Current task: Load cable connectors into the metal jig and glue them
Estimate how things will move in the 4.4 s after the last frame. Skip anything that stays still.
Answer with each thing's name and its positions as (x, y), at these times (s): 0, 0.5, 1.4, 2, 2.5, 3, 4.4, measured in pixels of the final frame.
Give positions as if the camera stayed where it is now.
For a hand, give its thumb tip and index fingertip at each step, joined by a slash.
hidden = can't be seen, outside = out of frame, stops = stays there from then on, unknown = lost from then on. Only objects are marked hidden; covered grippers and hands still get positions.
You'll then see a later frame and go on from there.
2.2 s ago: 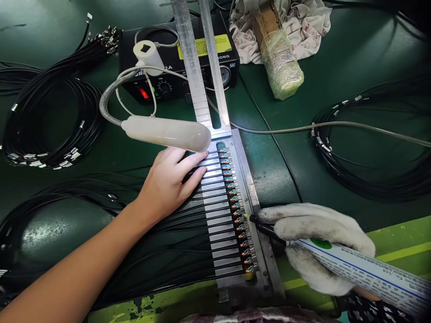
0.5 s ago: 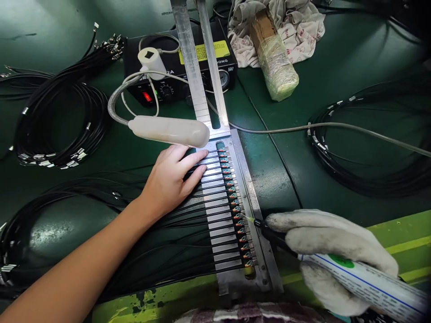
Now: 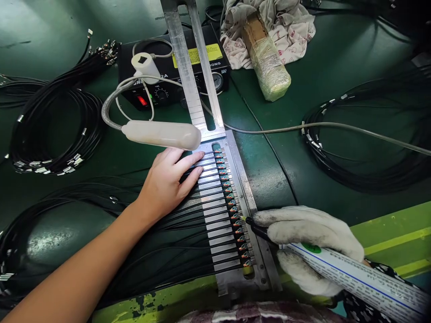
glue dispenser syringe with white label: (346, 272) (349, 275) (349, 273) (348, 273) (341, 267) (358, 299) (356, 295)
left hand: (200, 168)/(202, 155) (201, 172)/(202, 157) (229, 290)/(236, 249) (235, 294)/(237, 256) (235, 288)/(239, 252) (238, 307)/(242, 266) (241, 304)/(242, 264)

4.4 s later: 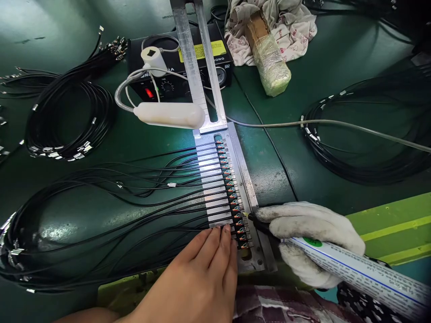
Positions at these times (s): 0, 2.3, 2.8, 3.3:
left hand: (237, 274)/(239, 245) (238, 282)/(243, 251) stops

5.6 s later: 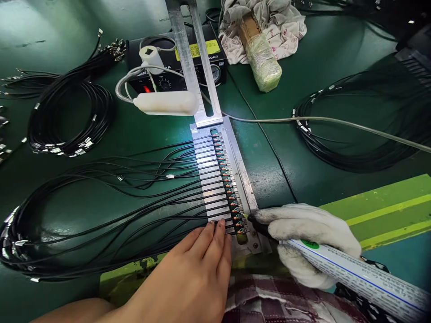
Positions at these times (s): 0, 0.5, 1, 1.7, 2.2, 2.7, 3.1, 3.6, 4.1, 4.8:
glue dispenser syringe with white label: hidden hidden (335, 258) (346, 274) (344, 275) (343, 275) (344, 276) (343, 275) (340, 269) (341, 271)
left hand: (228, 268)/(235, 237) (228, 271)/(235, 239) (227, 274)/(232, 240) (231, 277)/(235, 241) (232, 276)/(235, 244) (229, 274)/(234, 243) (231, 276)/(236, 245) (230, 275)/(235, 245) (231, 272)/(236, 245) (232, 267)/(235, 240)

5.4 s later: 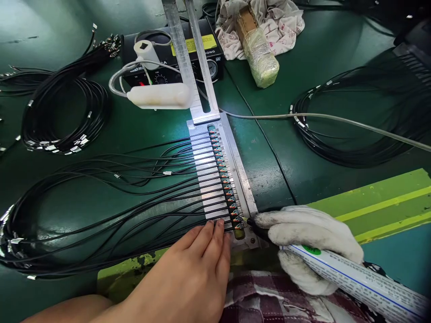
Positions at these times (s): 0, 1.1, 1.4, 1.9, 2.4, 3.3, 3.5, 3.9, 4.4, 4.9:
glue dispenser syringe with white label: (339, 266) (343, 278) (345, 280) (346, 282) (346, 282) (341, 275) (342, 276) (344, 280) (347, 283) (352, 299)
left hand: (226, 270)/(231, 240) (230, 274)/(237, 242) (230, 278)/(237, 246) (230, 276)/(236, 245) (230, 276)/(236, 244) (233, 279)/(237, 245) (231, 283)/(235, 248) (234, 279)/(238, 245) (232, 278)/(238, 244) (235, 291)/(240, 254)
right hand: (278, 255)/(270, 236) (278, 260)/(272, 242) (281, 263)/(273, 247) (283, 264)/(274, 249) (283, 263)/(274, 246) (279, 260)/(272, 242) (278, 260)/(273, 241) (279, 262)/(273, 245) (281, 263)/(275, 248) (288, 277)/(278, 258)

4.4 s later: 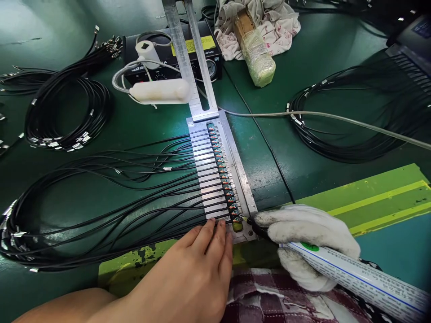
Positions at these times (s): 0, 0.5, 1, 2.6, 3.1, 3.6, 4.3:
glue dispenser syringe with white label: (337, 265) (341, 279) (339, 276) hidden (338, 274) (340, 279) (426, 178)
left hand: (229, 265)/(235, 236) (232, 278)/(238, 245) (230, 274)/(236, 243) (228, 274)/(245, 235) (231, 271)/(237, 241) (231, 277)/(236, 241) unknown
right hand: (276, 250)/(271, 236) (283, 263)/(273, 245) (279, 260)/(272, 243) unknown

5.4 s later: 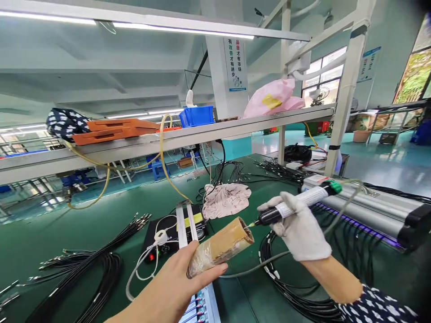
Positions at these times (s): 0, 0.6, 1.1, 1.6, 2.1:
glue dispenser syringe with white label: (296, 204) (247, 192) (217, 197) (208, 197) hidden
tape-wrapped cardboard tube: (219, 249) (224, 224) (214, 225) (213, 226) (207, 228)
metal jig's slotted hinged lid: (188, 230) (188, 230) (188, 230) (188, 230) (175, 241)
left hand: (184, 281)/(221, 267) (211, 258)/(236, 231) (227, 227)/(226, 216) (153, 260)/(165, 260) outside
right hand: (281, 193)/(272, 204) (235, 188)/(228, 193) (219, 201)/(212, 210) (200, 207)/(202, 202) (164, 198)/(170, 194)

